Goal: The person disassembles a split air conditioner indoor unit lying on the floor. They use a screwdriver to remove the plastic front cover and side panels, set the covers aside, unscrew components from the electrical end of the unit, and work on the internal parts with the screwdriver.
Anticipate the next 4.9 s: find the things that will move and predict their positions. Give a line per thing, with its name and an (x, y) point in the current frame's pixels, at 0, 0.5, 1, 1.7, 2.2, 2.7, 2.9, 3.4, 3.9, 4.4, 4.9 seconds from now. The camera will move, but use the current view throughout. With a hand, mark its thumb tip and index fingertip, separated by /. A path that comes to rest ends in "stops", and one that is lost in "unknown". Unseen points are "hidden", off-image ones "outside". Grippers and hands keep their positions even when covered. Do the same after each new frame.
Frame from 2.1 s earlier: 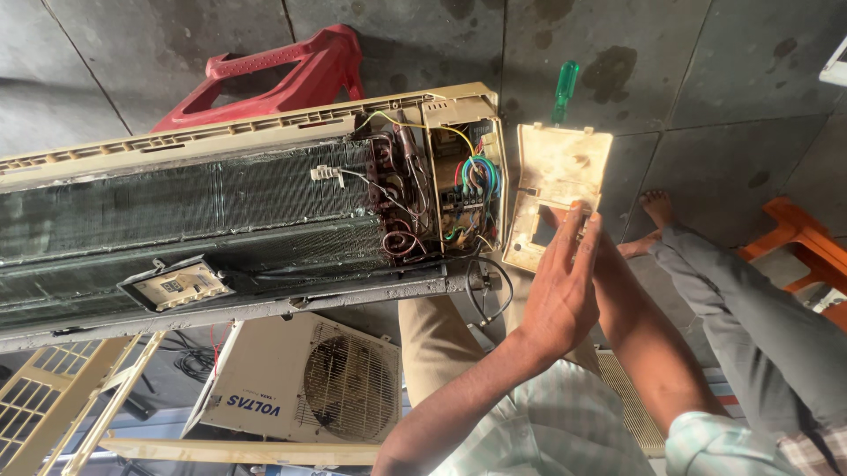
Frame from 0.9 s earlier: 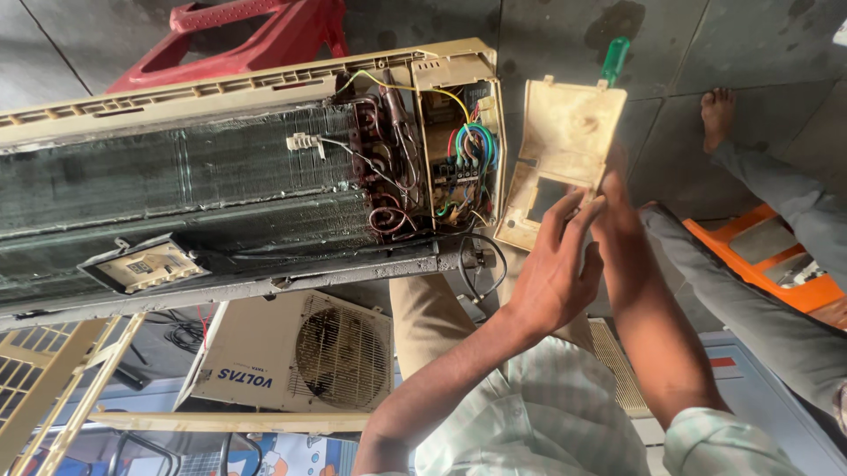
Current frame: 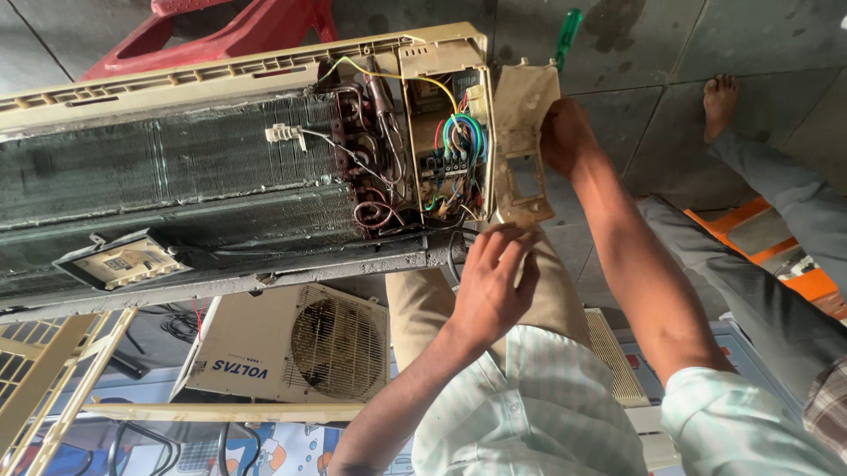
green-handled screwdriver: (560, 63) (561, 75) (628, 66) (654, 75) (671, 76) (763, 153) (712, 211) (580, 279) (616, 237) (572, 211) (526, 214)
beige plastic electrical box cover: (521, 143) (522, 142) (550, 144) (548, 142) (550, 154) (552, 148) (556, 143) (551, 139) (436, 196) (510, 224) (475, 244)
left hand: (532, 261)/(536, 233) (473, 239)/(474, 218) (464, 232)/(464, 214) (577, 233)/(549, 168) (577, 239)/(574, 185) (577, 244)/(577, 196) (581, 251)/(582, 198) (569, 252)/(566, 196) (472, 275)/(451, 259) (522, 287)/(516, 269) (554, 290)/(540, 262)
right hand: (530, 84)/(503, 70) (541, 95)/(540, 89) (600, 103)/(602, 86) (614, 123)/(620, 100) (625, 114)/(639, 100) (754, 173)/(702, 179) (655, 226)/(647, 224) (566, 266)/(552, 244) (610, 251)/(607, 218) (567, 223)/(564, 203) (501, 239)/(516, 217)

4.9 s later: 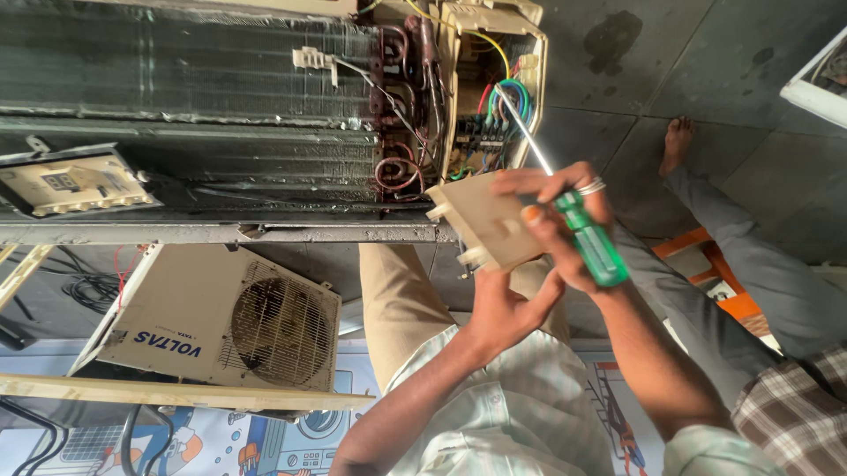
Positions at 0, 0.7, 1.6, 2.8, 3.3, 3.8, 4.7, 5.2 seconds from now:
green-handled screwdriver: (562, 192) (593, 253) (547, 243) (409, 240) (438, 247) (572, 237) (549, 230) (531, 234)
beige plastic electrical box cover: (492, 221) (465, 238) (458, 245) stops
left hand: (560, 280)/(549, 250) (456, 260)/(469, 277) (467, 299)/(459, 309) (406, 255)/(411, 239) (433, 263)/(438, 235) (484, 181)/(474, 123) (476, 171)/(472, 120) (491, 151)/(492, 82)
right hand: (531, 215)/(549, 195) (583, 254)/(572, 232) (537, 264)/(542, 247) (414, 307)/(433, 287) (436, 306)/(447, 310) (582, 255)/(654, 275) (563, 274)/(593, 247) (519, 232)/(535, 251)

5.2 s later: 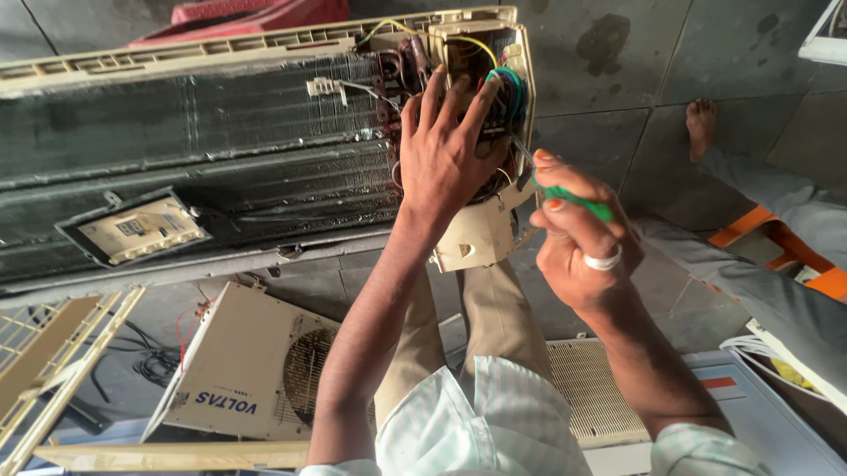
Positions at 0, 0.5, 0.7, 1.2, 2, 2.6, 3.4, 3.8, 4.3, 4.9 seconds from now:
green-handled screwdriver: (556, 188) (581, 185) (568, 181) (566, 182) (552, 194) (553, 185) (569, 157) (575, 174) (577, 186) (570, 187)
left hand: (505, 140)/(492, 74) (508, 151)/(475, 73) (505, 143)/(482, 58) (502, 146)/(512, 70) (503, 151)/(505, 72) (509, 151)/(506, 50) (508, 153)/(504, 60) (507, 145)/(504, 55) stops
right hand: (545, 193)/(563, 198) (632, 223)/(594, 215) (629, 204)/(592, 222) (627, 211)/(596, 226) (610, 221)/(575, 227) (630, 242)/(575, 238) (654, 212)/(628, 218) (688, 215)/(638, 210) (678, 236)/(637, 237) (673, 240)/(632, 239)

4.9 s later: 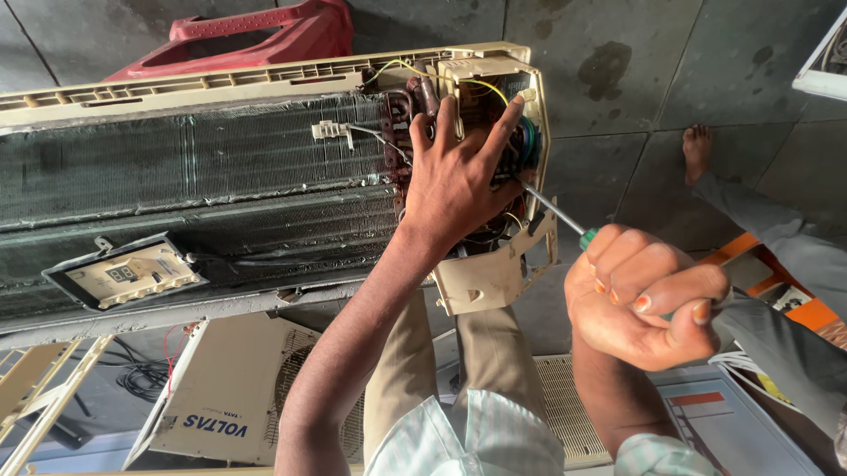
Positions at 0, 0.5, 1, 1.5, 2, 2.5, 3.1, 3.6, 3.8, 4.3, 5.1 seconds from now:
green-handled screwdriver: (590, 239) (581, 240) (580, 245) (567, 242) (570, 263) (565, 255) (579, 231) (578, 240) (586, 229) (584, 215) (603, 253)
left hand: (527, 178)/(519, 94) (526, 176)/(517, 94) (532, 177)/(517, 94) (531, 182)/(487, 111) (533, 168)/(488, 126) (515, 201)/(483, 132) (500, 198)/(476, 142) (504, 186)/(483, 144) (507, 186)/(486, 147) (507, 183)/(491, 143) (497, 192)/(484, 146)
right hand: (699, 305)/(654, 297) (678, 313)/(637, 306) (673, 320)/(639, 309) (624, 320)/(622, 284) (575, 298)/(607, 319) (566, 285)/(602, 285) (626, 285)/(575, 221) (603, 305)/(564, 214) (595, 272)/(578, 216) (586, 221)/(571, 200) (602, 285)/(605, 241)

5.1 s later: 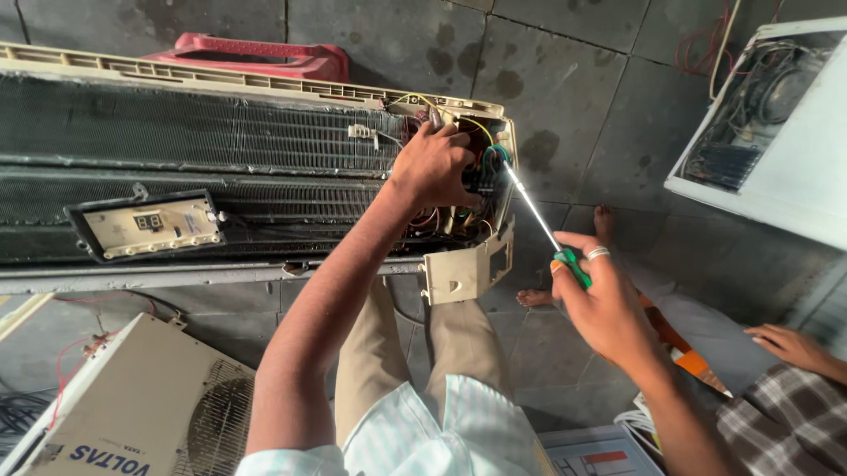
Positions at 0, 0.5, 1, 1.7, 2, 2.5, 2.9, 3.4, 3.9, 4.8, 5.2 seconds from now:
green-handled screwdriver: (556, 246) (539, 256) (544, 260) (548, 227) (551, 211) (529, 224) (532, 223) (545, 220) (540, 239) (544, 216) (536, 216)
right hand: (555, 269)/(557, 238) (544, 273)/(547, 250) (549, 275)/(550, 252) (548, 243)/(550, 220) (590, 242)/(544, 202) (559, 266)/(533, 216) (538, 249)/(527, 215) (540, 227)/(539, 211) (548, 249)/(551, 233) (545, 228)/(580, 223) (537, 238)/(558, 225)

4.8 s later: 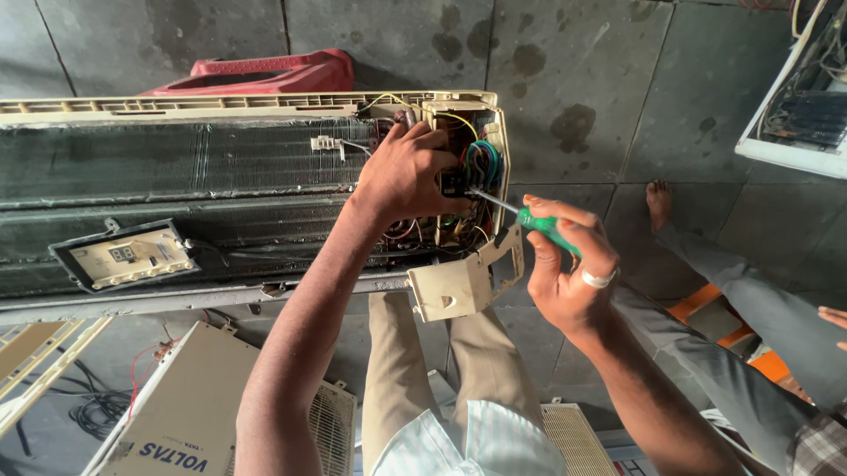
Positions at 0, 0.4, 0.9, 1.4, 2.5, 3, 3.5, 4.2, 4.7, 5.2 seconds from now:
green-handled screwdriver: (527, 217) (510, 219) (494, 242) (511, 217) (498, 235) (511, 239) (509, 248) (490, 250) (495, 239) (499, 240)
left hand: (464, 209)/(454, 167) (465, 210)/(454, 167) (463, 210)/(458, 170) (466, 210)/(455, 171) (463, 212)/(454, 175) (460, 216)/(455, 167) (444, 200)/(454, 171) (455, 221)/(455, 175) stops
right hand: (535, 228)/(566, 223) (518, 243)/(532, 230) (480, 251)/(499, 257) (508, 215)/(547, 214) (499, 242)/(512, 262) (525, 264)/(545, 269) (520, 269)/(545, 272) (501, 267)/(507, 272) (487, 257)/(535, 251) (504, 247)/(525, 259)

